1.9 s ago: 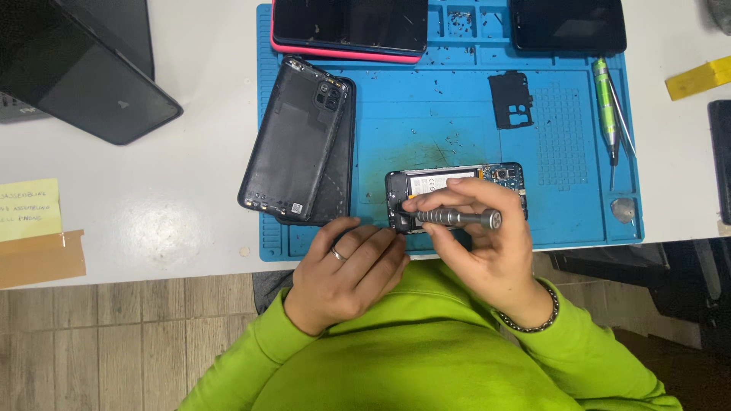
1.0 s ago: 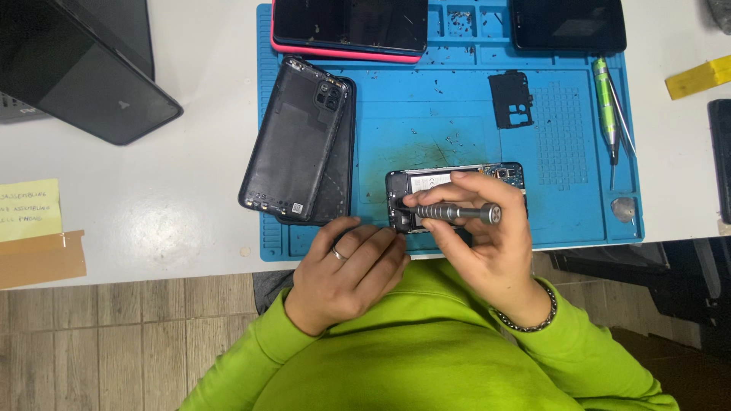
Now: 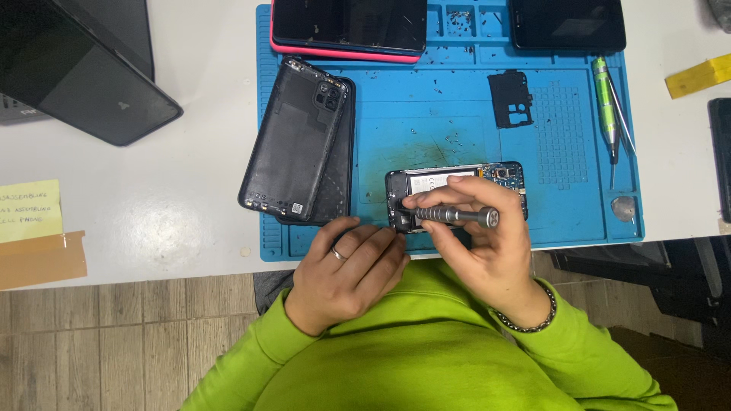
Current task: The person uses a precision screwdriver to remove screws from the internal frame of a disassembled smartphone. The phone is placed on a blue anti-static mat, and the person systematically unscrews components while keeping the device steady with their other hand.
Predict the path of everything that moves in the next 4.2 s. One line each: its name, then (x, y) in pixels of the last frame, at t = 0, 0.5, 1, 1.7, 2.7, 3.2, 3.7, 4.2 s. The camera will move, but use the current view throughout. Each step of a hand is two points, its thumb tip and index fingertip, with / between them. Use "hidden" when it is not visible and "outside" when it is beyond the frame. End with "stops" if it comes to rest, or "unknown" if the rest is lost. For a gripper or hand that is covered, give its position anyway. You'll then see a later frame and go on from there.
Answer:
silver precision screwdriver: (451, 215) (420, 209) (413, 185) (405, 190) (410, 184) (406, 199) (414, 194) (481, 75)
right hand: (426, 225)/(455, 187) (395, 221)/(438, 170) (411, 193)/(424, 144) (411, 200)/(416, 149) (396, 203)/(427, 145) (390, 213)/(411, 167) (399, 211)/(435, 159) (457, 96)/outside

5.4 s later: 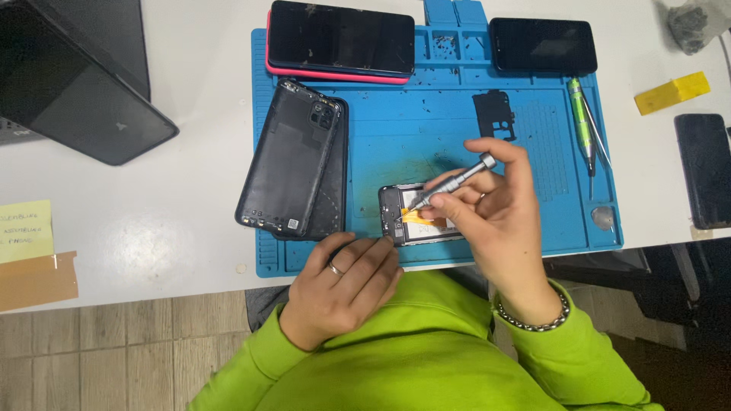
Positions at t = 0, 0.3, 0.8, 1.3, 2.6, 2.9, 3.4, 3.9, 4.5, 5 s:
silver precision screwdriver: (448, 185) (445, 191) (446, 192) (444, 212) (458, 213) (459, 214) (458, 214) (458, 217) (460, 219) (460, 224)
left hand: (403, 268)/(395, 257) (403, 266)/(398, 255) (403, 265)/(397, 254) (400, 295)/(387, 285) (401, 289)/(388, 280) (402, 290)/(389, 281) (401, 288)/(387, 281) (400, 288)/(387, 281) (403, 267)/(405, 247) (404, 269)/(402, 253)
right hand: (437, 199)/(472, 150) (432, 205)/(467, 158) (433, 206)/(467, 161) (431, 230)/(465, 179) (446, 228)/(480, 182) (446, 230)/(479, 183) (445, 229)/(479, 183) (445, 233)/(480, 185) (444, 235)/(482, 183) (443, 239)/(486, 181)

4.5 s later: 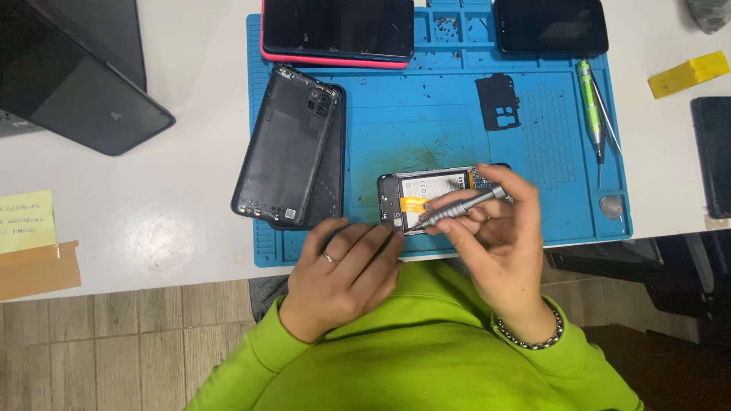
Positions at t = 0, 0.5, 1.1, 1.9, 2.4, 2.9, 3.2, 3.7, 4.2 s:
silver precision screwdriver: (458, 209) (458, 213) (455, 216) (426, 231) (434, 218) (430, 219) (435, 213) (432, 212) (430, 210)
right hand: (442, 225)/(481, 171) (441, 229)/(484, 169) (437, 233)/(482, 174) (413, 239)/(418, 197) (398, 224)/(438, 174) (414, 229)/(439, 173) (403, 220)/(447, 164) (405, 220)/(429, 170) (394, 216)/(434, 171)

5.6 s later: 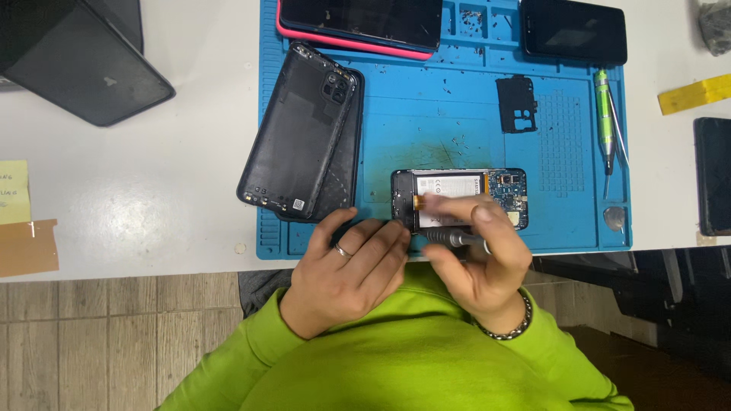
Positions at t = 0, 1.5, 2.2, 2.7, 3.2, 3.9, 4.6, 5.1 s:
silver precision screwdriver: (448, 237) (450, 243) (447, 238) (443, 234) (445, 237) (479, 221) (512, 133) (471, 134)
right hand: (417, 246)/(477, 210) (430, 248)/(467, 220) (428, 246)/(477, 220) (433, 247)/(467, 215) (434, 245)/(469, 209) (450, 232)/(531, 191) (478, 148)/(567, 88) (446, 141)/(486, 105)

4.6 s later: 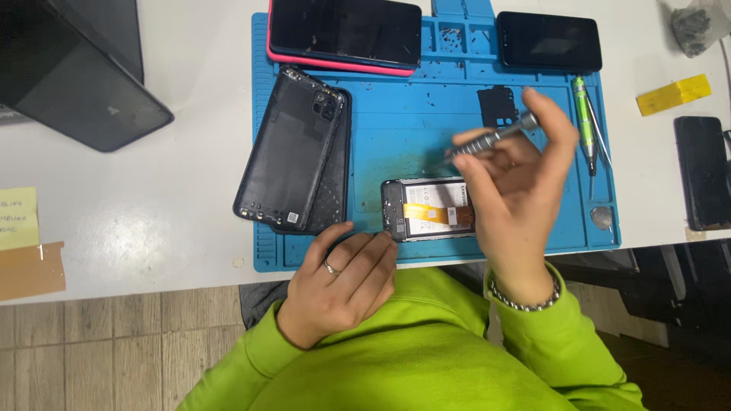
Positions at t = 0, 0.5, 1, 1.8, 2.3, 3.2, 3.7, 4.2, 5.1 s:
silver precision screwdriver: (485, 140) (448, 144) (474, 131) (463, 140) (466, 135) (461, 212) (452, 216) stops
left hand: (398, 266)/(397, 251) (395, 263)/(396, 249) (396, 263)/(398, 248) (409, 189)/(406, 144) (410, 204)/(388, 155) (409, 256)/(399, 225) (407, 256)/(399, 225) (396, 257)/(404, 240) (399, 258)/(401, 243)
right hand: (457, 157)/(531, 97) (427, 151)/(459, 116) (443, 141)/(487, 114) (438, 150)/(477, 121) (439, 144)/(480, 96) (439, 226)/(496, 167) (427, 233)/(479, 175) (426, 235)/(479, 178) (426, 238)/(476, 182)

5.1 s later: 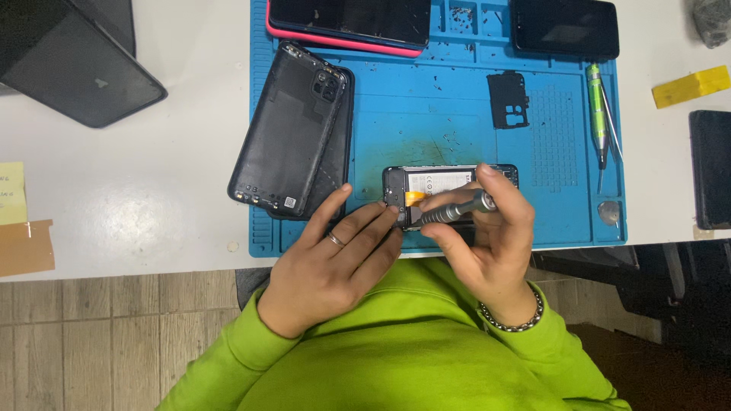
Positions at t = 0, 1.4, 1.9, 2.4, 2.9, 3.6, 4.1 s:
silver precision screwdriver: (452, 211) (354, 140) (354, 140) (408, 122) (531, 161) (466, 184) (436, 222)
right hand: (426, 229)/(481, 173) (406, 216)/(388, 203) (444, 140)/(431, 124) (424, 132)/(418, 115) (523, 173)/(527, 148) (484, 189)/(486, 173) (438, 236)/(465, 199)

